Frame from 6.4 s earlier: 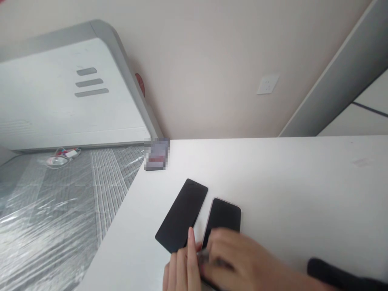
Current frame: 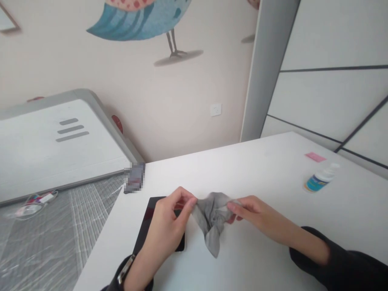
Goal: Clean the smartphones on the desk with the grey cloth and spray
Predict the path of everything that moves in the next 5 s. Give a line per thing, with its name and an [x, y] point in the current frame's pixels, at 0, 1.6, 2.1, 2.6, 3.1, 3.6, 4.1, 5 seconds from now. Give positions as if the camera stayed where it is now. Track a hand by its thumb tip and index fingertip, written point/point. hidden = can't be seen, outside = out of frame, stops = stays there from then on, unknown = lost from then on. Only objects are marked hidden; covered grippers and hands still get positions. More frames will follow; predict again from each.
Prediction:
grey cleaning cloth: [213, 218] [224, 226] [224, 226] [224, 226] [224, 226] [224, 226] [224, 226] [226, 228]
smartphone with white back: [149, 222] [149, 222] [149, 222] [149, 222] [149, 222] [149, 222] [149, 222] [144, 231]
blue and white spray bottle: [319, 180] [319, 180] [312, 179] [284, 220] [258, 216] [260, 221] [311, 175] [304, 179]
left hand: [195, 198]/[196, 208] [202, 237]/[199, 199] unknown
right hand: [224, 205]/[228, 225] [265, 220]/[254, 198] [306, 177]/[308, 166] [275, 203]/[260, 177] [249, 213]/[234, 206] [252, 216]/[239, 212] [298, 175]/[306, 165] [221, 210]/[223, 195]

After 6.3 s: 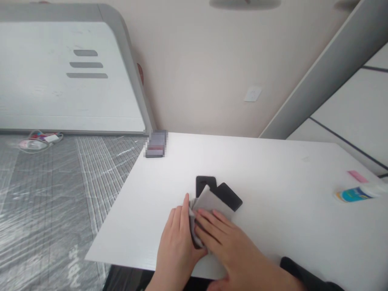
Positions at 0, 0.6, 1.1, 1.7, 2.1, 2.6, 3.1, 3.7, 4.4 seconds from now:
grey cleaning cloth: [210, 210] [210, 211] [210, 213] [212, 211] [210, 212] [227, 228] [243, 244] [239, 251] [266, 229]
smartphone with white back: [215, 213] [212, 214] [213, 214] [214, 214] [214, 213] [243, 228] [264, 246] [261, 245] [265, 236]
left hand: [195, 235]/[188, 195] [202, 238]/[190, 194] [196, 237]/[188, 193] [202, 236]/[189, 192] [202, 237]/[189, 191] [212, 244]/[231, 236] [222, 253]/[233, 258] [224, 253]/[234, 268] [228, 254]/[240, 249]
right hand: outside/[193, 220] [210, 283]/[199, 213] outside/[192, 220] [205, 283]/[194, 213] [201, 288]/[189, 223] [224, 237]/[223, 228] [250, 255]/[237, 245] [252, 256]/[236, 245] [269, 223]/[256, 220]

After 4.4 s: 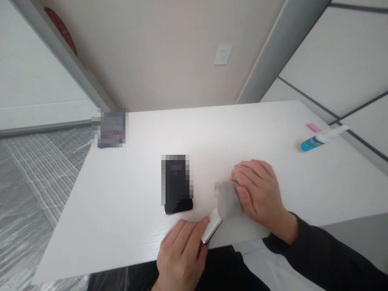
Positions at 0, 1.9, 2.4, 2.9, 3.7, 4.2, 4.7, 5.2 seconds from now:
grey cleaning cloth: [230, 199] [233, 210] [229, 207] [224, 210] [231, 199] [220, 205] [216, 205] [224, 199]
smartphone with white back: [225, 210] hidden [226, 208] [228, 207] [227, 211] [232, 198] [234, 200] [242, 186]
right hand: [233, 193]/[225, 191] [237, 211]/[222, 191] [231, 209]/[217, 185] [228, 214]/[213, 189] [225, 206]/[216, 178] [245, 208]/[232, 172] [247, 208]/[224, 174] [249, 203]/[227, 160]

